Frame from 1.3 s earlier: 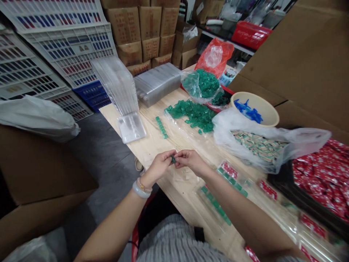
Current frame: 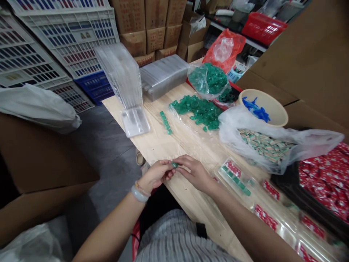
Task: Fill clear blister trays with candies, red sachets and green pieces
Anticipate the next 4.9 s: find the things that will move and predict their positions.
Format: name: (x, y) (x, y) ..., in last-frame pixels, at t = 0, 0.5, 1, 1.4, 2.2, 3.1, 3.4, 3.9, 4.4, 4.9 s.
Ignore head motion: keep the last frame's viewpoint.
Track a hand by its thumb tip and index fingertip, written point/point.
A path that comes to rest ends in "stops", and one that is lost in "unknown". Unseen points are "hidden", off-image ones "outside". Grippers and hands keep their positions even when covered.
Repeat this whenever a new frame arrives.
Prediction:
green square piece: (174, 165) (173, 154) (173, 151) hidden hidden hidden hidden hidden hidden hidden
green square piece: hidden hidden hidden hidden (193, 139) (181, 149) (184, 150) (182, 152) (189, 143) (193, 126)
left hand: (179, 166)/(176, 169) (156, 157)/(159, 156) (156, 158)/(158, 153) (197, 125)/(197, 121) (194, 138)/(191, 140) (180, 146)/(180, 147) (181, 146)/(183, 149) (183, 152)/(182, 151) (188, 141)/(191, 146) (191, 125)/(189, 127)
right hand: (178, 168)/(171, 163) (173, 155)/(173, 154) (174, 155)/(173, 150) (205, 127)/(205, 129) (191, 142)/(194, 137) (181, 150)/(184, 150) (186, 147)/(188, 148) (185, 151)/(184, 144) (189, 139)/(191, 141) (240, 80)/(245, 83)

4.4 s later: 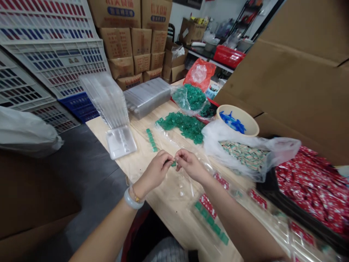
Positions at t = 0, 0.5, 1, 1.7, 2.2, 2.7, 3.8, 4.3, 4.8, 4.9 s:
green square piece: (174, 163) (174, 149) (165, 158) (158, 170) hidden hidden hidden hidden (158, 173) (158, 173)
green square piece: hidden (169, 153) (158, 164) (134, 183) (150, 173) (151, 177) (145, 176) (141, 174) (142, 176) hidden
left hand: (173, 162)/(175, 166) (174, 145)/(173, 147) (166, 153)/(164, 154) (138, 178)/(138, 170) (150, 175)/(152, 169) (154, 180)/(151, 182) (135, 178)/(134, 168) (123, 175)/(121, 175) (118, 176)/(120, 176) (123, 171)/(133, 173)
right hand: (174, 158)/(176, 161) (214, 101)/(218, 104) (183, 143)/(178, 141) (154, 175)/(153, 171) (153, 176)/(151, 171) (153, 182)/(157, 179) (147, 175)/(149, 173) (141, 177)/(145, 175) (142, 181)/(144, 170) (142, 183)/(140, 176)

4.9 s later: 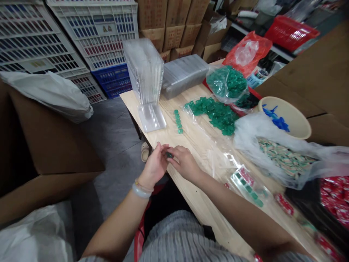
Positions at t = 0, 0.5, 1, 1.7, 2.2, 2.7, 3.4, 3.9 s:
green square piece: (169, 155) (176, 151) (180, 152) (178, 160) (162, 150) (165, 149) hidden hidden
green square piece: hidden hidden hidden hidden hidden hidden (217, 125) (198, 140)
left hand: (157, 143)/(165, 147) (176, 152)/(177, 148) (180, 154)/(178, 152) (177, 159)/(172, 162) (154, 149)/(155, 144) (155, 151)/(159, 146) (192, 142)/(191, 137) (196, 138)/(197, 140)
right hand: (171, 158)/(168, 151) (179, 152)/(175, 149) (183, 154)/(181, 156) (180, 159)/(181, 159) (164, 151)/(163, 150) (163, 153)/(166, 150) (214, 128)/(214, 126) (195, 142)/(196, 142)

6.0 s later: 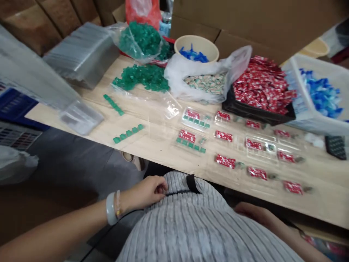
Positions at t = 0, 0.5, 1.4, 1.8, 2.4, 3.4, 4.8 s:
green square piece: hidden hidden hidden hidden (157, 111) (156, 115) (153, 122)
green square piece: hidden hidden hidden hidden (158, 118) (158, 137) (160, 129)
left hand: (162, 197)/(167, 197) (173, 220)/(167, 216) (130, 135)/(127, 125) (147, 87)/(148, 83) (160, 117)/(161, 120) (159, 142)/(161, 143) (159, 129)/(162, 126)

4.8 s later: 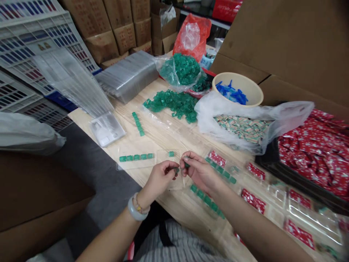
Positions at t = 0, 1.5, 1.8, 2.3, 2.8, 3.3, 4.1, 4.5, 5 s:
green square piece: (177, 170) (174, 160) (171, 161) hidden hidden hidden hidden hidden (172, 161)
green square piece: (187, 164) (179, 161) (190, 160) (183, 165) (182, 166) (180, 167) stops
left hand: (175, 170)/(180, 168) (170, 164)/(175, 162) (172, 165)/(175, 159) (185, 170)/(185, 165) (184, 169)/(187, 164) (183, 169)/(185, 164) (183, 171)/(178, 171) (178, 169)/(175, 172) (176, 171)/(177, 172)
right hand: (184, 159)/(185, 161) (176, 163)/(172, 161) (186, 157)/(183, 156) (185, 170)/(185, 165) (185, 166)/(185, 166) (200, 160)/(200, 158) (182, 169)/(184, 171) (184, 171)/(182, 171) (179, 175)/(173, 168)

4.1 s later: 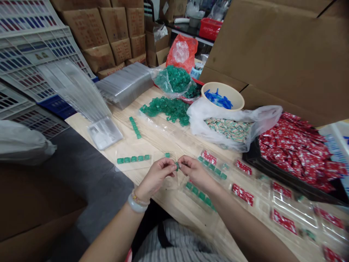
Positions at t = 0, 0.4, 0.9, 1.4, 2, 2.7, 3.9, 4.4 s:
green square piece: (177, 166) (173, 168) (175, 166) (175, 168) (172, 169) stops
left hand: (178, 166)/(174, 167) (174, 165)/(171, 169) (172, 167)/(173, 168) (172, 171)/(174, 171) (174, 174)/(173, 178) (169, 167)/(167, 170) (172, 108)/(169, 102) (166, 118)/(169, 115)
right hand: (177, 165)/(179, 167) (179, 167)/(177, 167) (175, 170)/(169, 164) (175, 173)/(170, 167) (173, 170)/(170, 173) (178, 168)/(175, 166) (193, 117)/(189, 120) (191, 82)/(193, 81)

